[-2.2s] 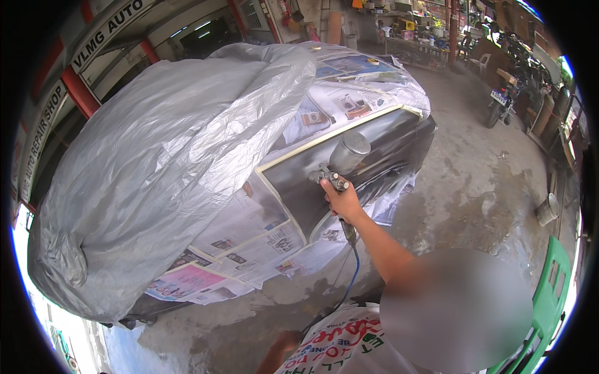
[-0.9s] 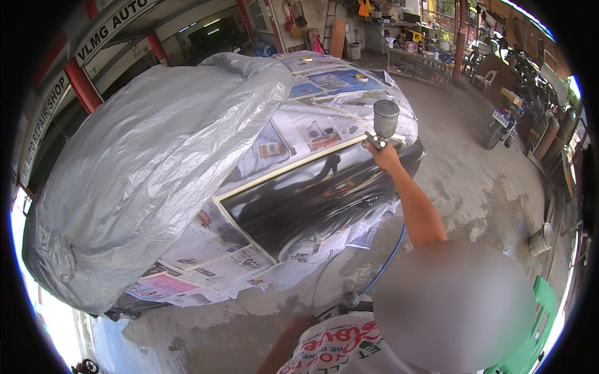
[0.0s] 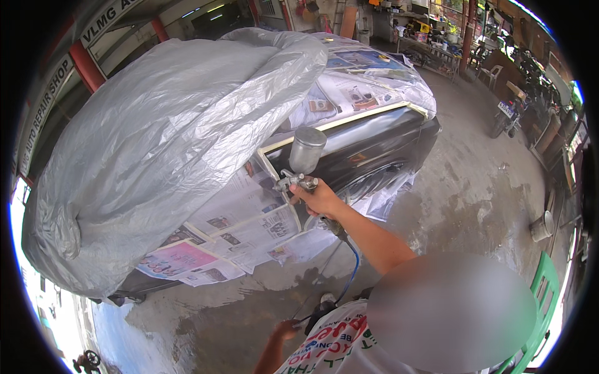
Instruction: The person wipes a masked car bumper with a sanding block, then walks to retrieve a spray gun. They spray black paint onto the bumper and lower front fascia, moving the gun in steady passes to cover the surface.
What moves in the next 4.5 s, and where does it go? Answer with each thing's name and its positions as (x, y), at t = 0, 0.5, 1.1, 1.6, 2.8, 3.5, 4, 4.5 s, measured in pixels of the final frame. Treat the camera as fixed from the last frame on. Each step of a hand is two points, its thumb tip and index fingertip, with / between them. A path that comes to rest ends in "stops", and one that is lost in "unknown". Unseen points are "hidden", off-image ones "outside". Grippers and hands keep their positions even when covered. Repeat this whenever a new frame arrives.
silver spray gun with paint cup: (302, 172) (432, 241) (481, 197) (469, 147) (458, 139) (465, 143) (445, 161) (458, 153)
blue air hose: (351, 279) (384, 272) (439, 228) (483, 203) (439, 231) (447, 213) (407, 244) (408, 240)
left hand: (303, 324)/(301, 320) (431, 277)/(429, 272) (473, 235)/(474, 236) (469, 186)/(468, 187) (458, 244)/(455, 247) (443, 208)/(441, 208) (443, 220)/(439, 220) (445, 221)/(441, 220)
right hand: (294, 187)/(294, 189) (427, 258)/(422, 245) (479, 201)/(472, 201) (469, 152)/(462, 154) (457, 143)/(453, 139) (460, 150)/(459, 142) (447, 172)/(441, 162) (454, 161)/(453, 153)

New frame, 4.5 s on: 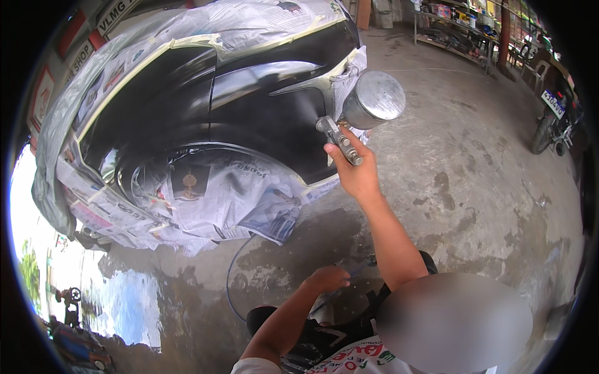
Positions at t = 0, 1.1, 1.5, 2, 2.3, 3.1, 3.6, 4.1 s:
silver spray gun with paint cup: (352, 125) (366, 148) (310, 179) (367, 163) (322, 188) (327, 195) (365, 181) (332, 219)
blue air hose: (229, 285) (358, 271) (347, 270) (358, 273) (367, 249) (371, 248) (356, 269) (216, 300)
left hand: (348, 284)/(347, 278) (351, 291)/(351, 284) (354, 293)/(355, 286) (351, 297)/(352, 289) (354, 297)/(356, 289) (355, 301)/(356, 295) (354, 302)/(354, 294) (357, 297)/(357, 282)
right hand: (324, 147)/(336, 126) (338, 165)/(352, 143) (298, 201)/(303, 180) (342, 177)/(354, 160) (309, 209)/(314, 188) (316, 215)/(320, 200) (346, 194)/(354, 182) (318, 235)/(319, 226)

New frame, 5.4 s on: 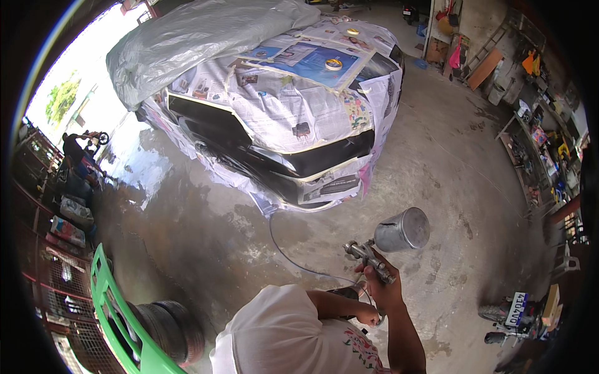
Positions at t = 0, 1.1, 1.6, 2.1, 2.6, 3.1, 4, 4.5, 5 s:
silver spray gun with paint cup: (382, 250) (504, 109) (497, 65) (479, 40) (441, 32) (418, 24) (370, 5) (342, 3) (315, 4)
blue air hose: (309, 270) (447, 166) (491, 134) (474, 69) (440, 87) (421, 60) (382, 15) (356, 11) (323, 11)
left hand: (381, 324)/(387, 318) (472, 171)/(466, 169) (485, 123)/(476, 131) (470, 59)/(466, 57) (438, 86)/(436, 89) (420, 59)/(418, 61) (375, 11)/(375, 13) (350, 9)/(348, 10) (321, 10)/(322, 10)
right hand: (366, 267)/(366, 249) (505, 116)/(499, 109) (497, 67)/(493, 67) (479, 41)/(476, 41) (443, 34)/(439, 33) (421, 25)/(417, 24) (372, 7)/(370, 7) (344, 4)/(341, 4) (317, 5)/(314, 5)

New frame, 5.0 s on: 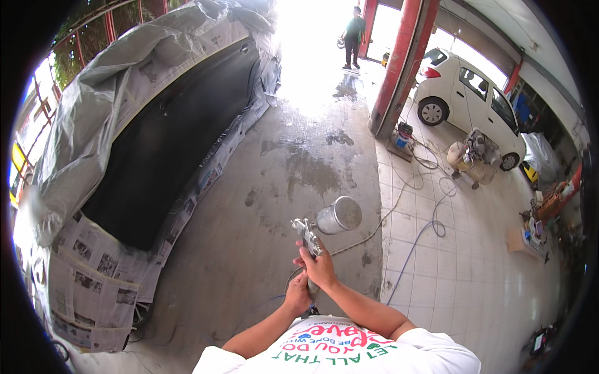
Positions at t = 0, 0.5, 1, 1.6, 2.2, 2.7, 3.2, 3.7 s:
silver spray gun with paint cup: (317, 231) (305, 138) (215, 171) (167, 243) (187, 208) (214, 163) (240, 131) (257, 108)
blue air hose: (292, 279) (323, 219) (262, 207) (223, 239) (229, 216) (247, 188) (258, 182) (257, 156)
left hand: (306, 269)/(317, 269) (319, 217)/(318, 229) (263, 217)/(264, 223) (227, 231)/(228, 238) (239, 217)/(234, 220) (256, 193)/(255, 199) (259, 190)/(255, 198) (255, 161)/(252, 163)
right hand: (303, 245)/(305, 232) (299, 152)/(297, 146) (219, 181)/(213, 174) (172, 248)/(165, 244) (190, 214)/(185, 210) (215, 169)/(212, 166) (239, 135)/(238, 133) (254, 111)/(255, 110)

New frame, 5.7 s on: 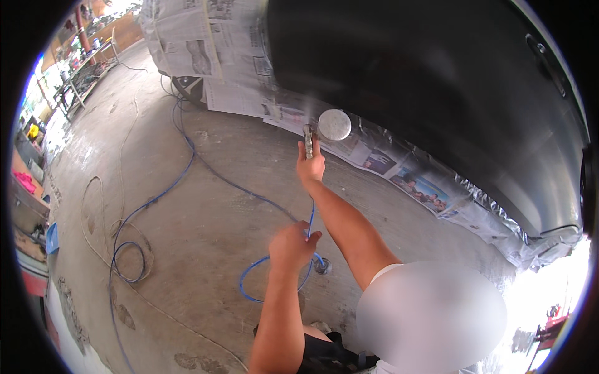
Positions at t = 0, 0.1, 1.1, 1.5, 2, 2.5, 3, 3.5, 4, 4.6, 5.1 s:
silver spray gun with paint cup: (317, 136) (307, 129) (452, 198) (495, 229) (519, 249) (533, 260) (529, 255) (491, 233) (419, 187) (307, 109) (394, 144)
blue air hose: (255, 266) (251, 267) (391, 270) (438, 286) (458, 295) (483, 286) (486, 279) (448, 267) (384, 255) (317, 237) (343, 244)
left hand: (318, 235)/(306, 228) (317, 236)/(305, 229) (396, 243)/(384, 235) (440, 268)/(431, 263) (451, 303)/(445, 291) (474, 295)/(472, 288) (482, 272)/(478, 266) (448, 245)/(442, 240) (379, 231)/(372, 230) (301, 222)/(295, 223) (325, 221)/(317, 220)
right hand: (300, 143)/(313, 133) (291, 139)/(304, 129) (439, 198)/(444, 192) (487, 228)/(487, 226) (514, 245)/(511, 247) (529, 254)/(527, 256) (526, 251)/(522, 253) (481, 230)/(481, 229) (403, 185)/(411, 178) (291, 118)/(302, 113) (376, 147)/(381, 145)

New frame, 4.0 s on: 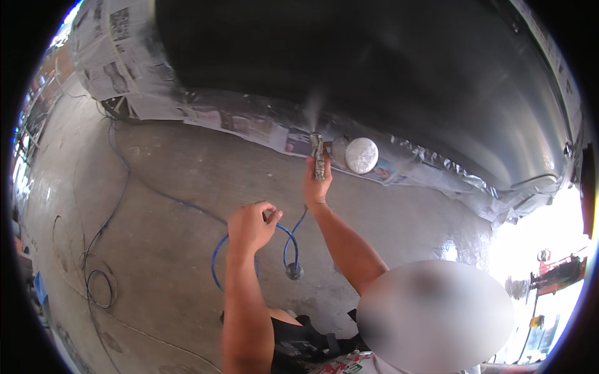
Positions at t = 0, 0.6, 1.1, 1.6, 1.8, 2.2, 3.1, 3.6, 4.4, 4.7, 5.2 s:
silver spray gun with paint cup: (331, 154) (198, 102) (292, 114) (441, 180) (469, 194) (500, 213) (507, 204) (470, 188) (277, 109) (199, 98) (245, 91)
blue air hose: (292, 238) (216, 229) (246, 233) (358, 236) (399, 244) (450, 258) (469, 242) (393, 249) (274, 270) (240, 263) (244, 259)
left hand: (279, 213)/(273, 213) (197, 217)/(196, 218) (220, 211)/(216, 212) (350, 203)/(339, 203) (395, 214)/(386, 213) (448, 246)/(441, 244) (462, 239)/(461, 233) (380, 241)/(369, 243) (265, 275)/(257, 272) (236, 269)/(229, 267) (231, 267)/(223, 265)
right hand: (310, 157)/(321, 147) (184, 115)/(196, 107) (271, 122)/(279, 118) (429, 180)/(426, 182) (463, 192)/(457, 197) (497, 208)/(491, 212) (502, 200)/(497, 205) (457, 183)/(450, 189) (252, 111)/(251, 123) (181, 103)/(185, 111) (222, 97)/(227, 108)

